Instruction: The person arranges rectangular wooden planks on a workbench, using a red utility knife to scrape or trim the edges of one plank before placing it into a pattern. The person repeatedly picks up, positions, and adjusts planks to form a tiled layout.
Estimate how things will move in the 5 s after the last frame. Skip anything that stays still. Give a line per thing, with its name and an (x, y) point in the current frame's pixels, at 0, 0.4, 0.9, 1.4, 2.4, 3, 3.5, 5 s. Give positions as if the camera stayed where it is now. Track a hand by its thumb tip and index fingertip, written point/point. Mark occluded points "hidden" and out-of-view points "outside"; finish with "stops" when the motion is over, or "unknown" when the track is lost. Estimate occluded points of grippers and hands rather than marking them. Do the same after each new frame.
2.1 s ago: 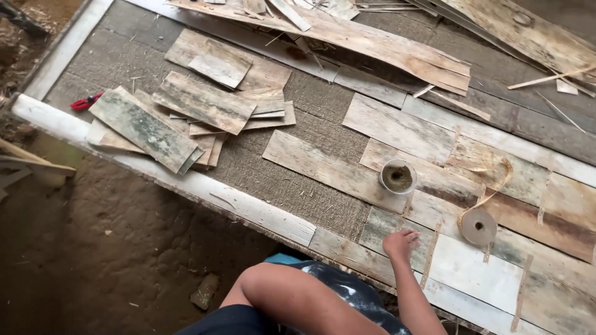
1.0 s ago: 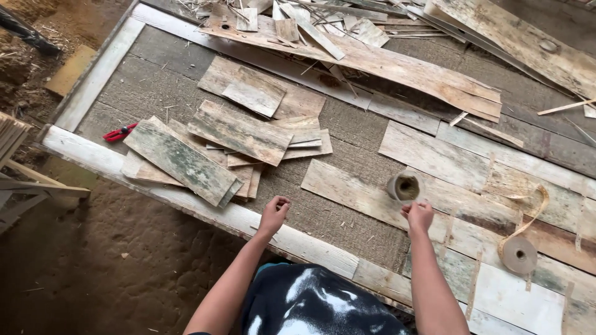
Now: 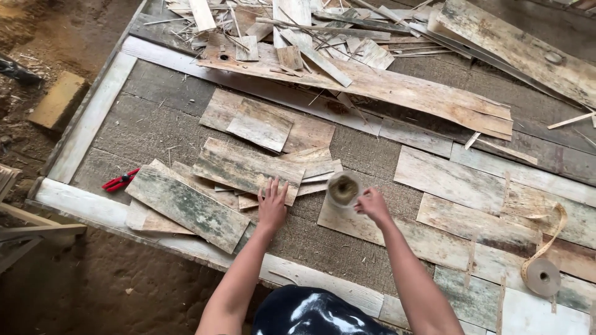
clear plastic cup: (344, 189) (298, 224) stops
short mottled wood piece: (261, 125) (261, 125) (261, 125) (261, 125) (261, 125) (261, 125) (262, 123) (231, 169)
tan plank with dark streak: (249, 170) (248, 172) (229, 162) (186, 151) (175, 148) stops
bunch of pale wood slats: (315, 170) (315, 170) (298, 170) (253, 176) stops
left hand: (284, 208)/(286, 185) (279, 204)/(286, 179) (265, 190)/(275, 176) (232, 202)/(233, 182) (254, 240)/(256, 228) (231, 153)/(235, 140) (234, 141)/(234, 125) (228, 159)/(228, 163)
right hand: (362, 200)/(365, 194) (327, 200)/(328, 200) (317, 175)/(324, 172) (323, 198)/(319, 197) (350, 233)/(354, 224) (292, 163)/(295, 160) (280, 149)/(282, 146) (308, 154)/(332, 151)

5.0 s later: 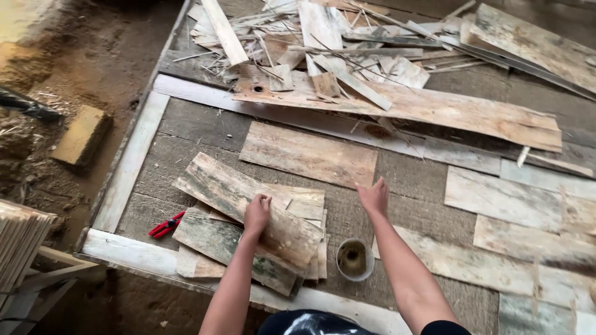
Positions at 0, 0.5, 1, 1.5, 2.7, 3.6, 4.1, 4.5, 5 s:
long pinkish-tan plank: (309, 155) (304, 152) (327, 151) (332, 175) (323, 211) (330, 206) (348, 201) (369, 182) (375, 179)
short mottled wood piece: (277, 207) (272, 200) (253, 190) (254, 194) (243, 197) stops
left hand: (273, 197)/(273, 200) (271, 209)/(264, 205) (225, 204)/(219, 203) (242, 226)/(234, 218) (283, 206)/(277, 204) (292, 203)/(285, 200) (308, 198)/(301, 198) (323, 186)/(304, 192) (332, 190)/(314, 165)
right hand: (356, 185)/(379, 179) (347, 184)/(374, 177) (388, 185)/(389, 180) (391, 205)/(396, 198) (391, 238)/(397, 231) (403, 239)/(409, 230) (423, 232)/(430, 225) (445, 207)/(455, 201) (432, 212)/(439, 208)

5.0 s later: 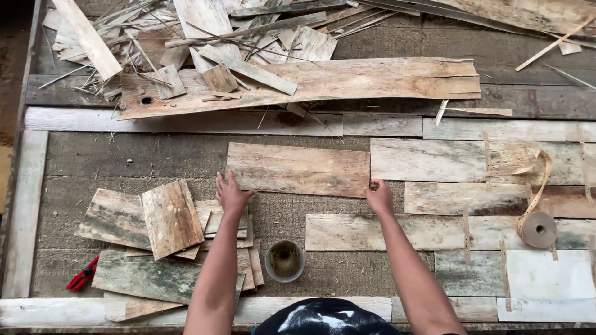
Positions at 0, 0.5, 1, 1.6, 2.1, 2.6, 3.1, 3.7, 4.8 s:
short mottled wood piece: (171, 219) (171, 219) (171, 219) (171, 219) (176, 210) (193, 195) (243, 205) (251, 222) (277, 243)
left hand: (255, 193)/(231, 171) (257, 186)/(233, 166) (258, 183)/(237, 164) (258, 184)/(238, 166) (183, 227)/(149, 229) (181, 223)/(164, 218) (225, 231)/(213, 223) (198, 224)/(198, 217) (226, 256)/(227, 247)
right hand: (363, 190)/(370, 184) (362, 180)/(369, 173) (364, 187)/(370, 180) (361, 187)/(369, 180) (346, 208)/(349, 202) (299, 228)/(303, 221) (241, 236)/(245, 233) (251, 257)/(251, 248) (289, 281)/(286, 272)

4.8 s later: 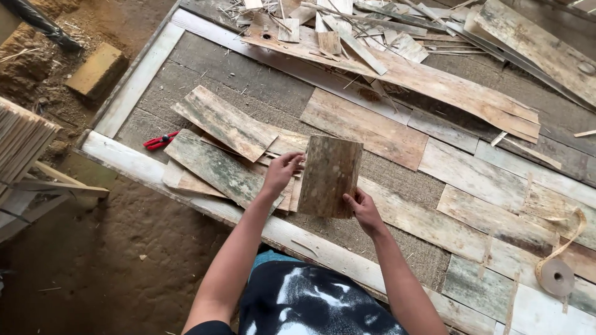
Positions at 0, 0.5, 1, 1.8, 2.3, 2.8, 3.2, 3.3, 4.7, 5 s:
red utility knife: (160, 140) (160, 140) (160, 140) (160, 140) (160, 140) (160, 140) (160, 140) (160, 140) (177, 116) (171, 110)
short mottled wood piece: (330, 177) (300, 154) (287, 136) (263, 115) (229, 131) (200, 147) (150, 139) (139, 134) (129, 101) (149, 109)
green-stained plank: (221, 169) (221, 169) (221, 169) (221, 169) (221, 169) (221, 169) (221, 165) (212, 167) (237, 160) (237, 160)
left hand: (297, 156)/(299, 153) (278, 134)/(278, 131) (227, 96)/(235, 99) (249, 124)/(248, 119) (201, 138)/(211, 137) (176, 145)/(173, 140) (129, 132)/(120, 128) (120, 123)/(112, 119) (118, 92)/(114, 84) (138, 102)/(128, 88)
right hand: (344, 192)/(341, 187) (311, 172)/(309, 170) (294, 155)/(296, 154) (283, 141)/(285, 141) (253, 152)/(254, 147) (225, 179)/(226, 175) (186, 167)/(194, 140) (174, 168)/(179, 136) (171, 123)/(179, 119) (167, 110)/(173, 111)

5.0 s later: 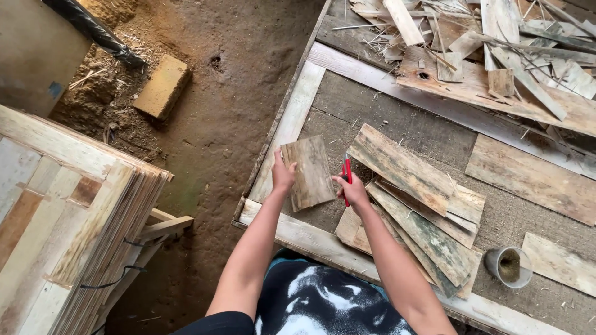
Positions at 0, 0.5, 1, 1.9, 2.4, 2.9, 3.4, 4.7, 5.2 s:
red utility knife: (346, 179) (342, 173) (330, 149) (326, 153) (329, 164) (331, 173) (337, 161) (333, 174) (338, 186)
left hand: (295, 164)/(281, 149) (322, 180)/(320, 150) (322, 183)/(316, 148) (319, 175)/(318, 148) (320, 175)/(318, 145) unknown
right hand: (339, 178)/(340, 176) (337, 174)/(338, 176) (325, 157)/(330, 159) (322, 162)/(327, 160) (324, 173)/(330, 171) (326, 184)/(333, 182) (334, 167)/(339, 164) (335, 181)/(337, 182) (338, 196)/(340, 195)

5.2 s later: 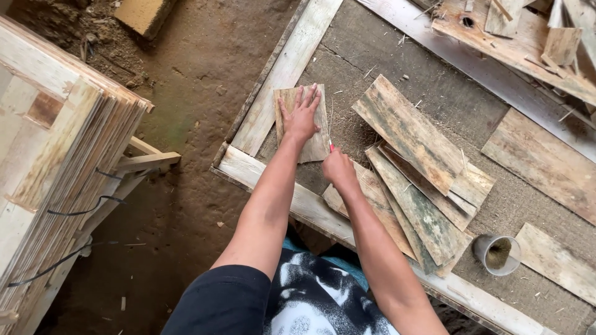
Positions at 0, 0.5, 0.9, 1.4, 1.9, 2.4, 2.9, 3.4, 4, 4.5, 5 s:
red utility knife: (332, 150) (344, 154) (334, 119) (331, 118) (330, 134) (331, 146) (336, 172) (335, 131) (332, 156) (341, 161) (336, 130)
right hand: (331, 161)/(334, 160) (339, 159)/(339, 166) (333, 123)/(335, 130) (327, 127)/(331, 128) (330, 142)/(333, 143) (331, 156)/(334, 157) (335, 176)/(337, 181) (332, 140)/(335, 143) (331, 164)/(334, 162) (336, 166)/(337, 173) (324, 135)/(333, 132)

